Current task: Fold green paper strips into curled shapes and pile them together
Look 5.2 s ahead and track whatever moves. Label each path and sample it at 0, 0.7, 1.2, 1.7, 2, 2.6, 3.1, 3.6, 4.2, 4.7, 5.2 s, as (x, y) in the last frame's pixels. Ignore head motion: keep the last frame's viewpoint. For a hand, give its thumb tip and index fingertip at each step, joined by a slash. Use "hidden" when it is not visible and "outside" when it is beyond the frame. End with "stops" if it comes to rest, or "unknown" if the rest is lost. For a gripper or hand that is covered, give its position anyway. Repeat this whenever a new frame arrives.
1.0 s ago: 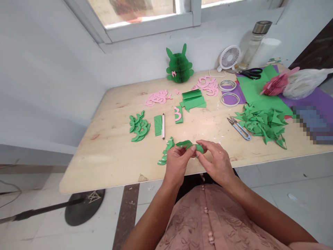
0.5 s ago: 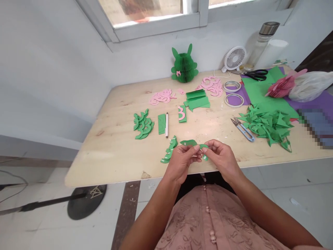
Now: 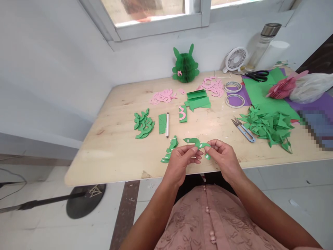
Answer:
left hand: (199, 148)/(199, 148) (202, 148)/(204, 149) (200, 148)/(203, 150) (199, 148)/(201, 150) (198, 148)/(199, 150) (197, 148)/(197, 150) (196, 149)/(196, 150) (196, 148)/(197, 150) (198, 148)/(198, 150) (202, 151)/(202, 153) (202, 153)/(203, 155)
right hand: (204, 147)/(205, 148) (204, 149)/(201, 146) (203, 149)/(199, 147) (203, 147)/(200, 149) (205, 146)/(202, 148) (206, 145)/(204, 147) (206, 145)/(205, 146) (206, 145)/(204, 147) (204, 150)/(201, 146) (205, 145)/(203, 145) (204, 146)/(205, 148)

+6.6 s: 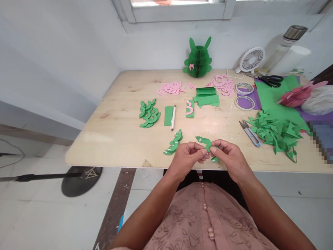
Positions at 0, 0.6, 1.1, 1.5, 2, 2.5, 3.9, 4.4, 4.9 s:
green wavy paper strip: (208, 147) (209, 146) (207, 148) (206, 147) (208, 148) (206, 147) (201, 143) stops
left hand: (210, 151)/(208, 154) (211, 152)/(208, 150) (207, 144)/(206, 146) (202, 142)/(204, 144) (209, 148)/(206, 150) (209, 151)/(206, 149) (204, 143)/(203, 149) (208, 147)/(205, 150) (209, 147)/(206, 150)
right hand: (210, 148)/(208, 148) (208, 151)/(207, 151) (208, 152)/(207, 155) (208, 152)/(207, 155) (209, 153)/(207, 154) (210, 154)/(206, 150) (211, 149)/(208, 150) (210, 150)/(209, 147) (210, 151)/(207, 150)

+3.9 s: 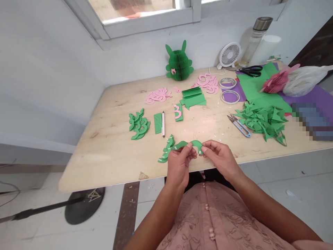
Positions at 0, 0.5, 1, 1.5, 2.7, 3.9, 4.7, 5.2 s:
left hand: (193, 144)/(193, 150) (197, 148)/(195, 150) (198, 148)/(196, 151) (200, 147)/(197, 150) (198, 146)/(194, 149) (201, 150)/(199, 148) (199, 151)/(200, 152) (198, 151)/(199, 152)
right hand: (201, 149)/(199, 150) (201, 150)/(200, 147) (201, 151)/(198, 150) (201, 151)/(201, 154) (204, 156)/(200, 155) (203, 148)/(201, 152) stops

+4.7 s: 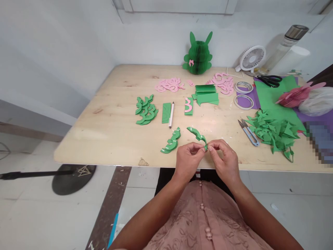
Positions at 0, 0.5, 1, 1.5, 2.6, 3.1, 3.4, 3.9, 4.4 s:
green wavy paper strip: (199, 138) (200, 139) (201, 138) (201, 138) (203, 139) (203, 140) stops
left hand: (206, 149)/(207, 151) (206, 150)/(206, 151) (204, 150)/(202, 152) (202, 151)/(200, 152) (203, 154)/(204, 156) (206, 155)/(205, 155) (207, 154)/(206, 155) (206, 152)/(206, 156) (211, 159)/(206, 158)
right hand: (210, 148)/(208, 150) (210, 146)/(208, 148) (213, 145)/(211, 147) (215, 147)/(211, 147) (209, 143)/(207, 141) (210, 144)/(208, 140) (210, 144)/(209, 140) (211, 144)/(211, 139) (213, 146)/(212, 140)

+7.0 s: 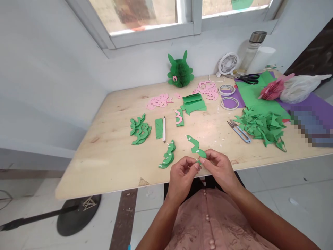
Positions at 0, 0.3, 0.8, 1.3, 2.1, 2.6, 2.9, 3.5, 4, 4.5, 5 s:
green wavy paper strip: (196, 149) (198, 152) (198, 155) (199, 160) (200, 171) (200, 167) (198, 167) (197, 166) (203, 169) (203, 165) (203, 166)
left hand: (201, 164)/(199, 168) (199, 162)/(197, 160) (198, 157)/(198, 159) (198, 155)/(194, 160) (194, 158)/(195, 158) (197, 165)/(195, 163) (196, 168)/(193, 163) (195, 169)/(191, 163) (202, 167)/(200, 160) (209, 169)/(208, 160) (209, 168)/(209, 159)
right hand: (201, 159)/(200, 163) (202, 158)/(199, 161) (202, 161)/(200, 166) (203, 164)/(201, 170) (206, 178)/(206, 185) (204, 176)/(204, 184) (203, 176)/(203, 182) (203, 177)/(209, 188) (207, 165)/(204, 165) (205, 163)/(202, 162) (204, 163)/(201, 163)

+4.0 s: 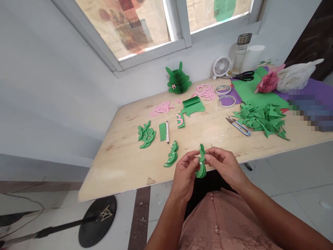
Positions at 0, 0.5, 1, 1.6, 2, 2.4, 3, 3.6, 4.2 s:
green wavy paper strip: (202, 161) (202, 158) (202, 158) (201, 158) (199, 159) (197, 158) stops
left hand: (199, 159)/(199, 154) (206, 160)/(206, 153) (206, 159)/(207, 152) (202, 160)/(205, 153) (200, 160)/(201, 155) (199, 155)/(198, 157) stops

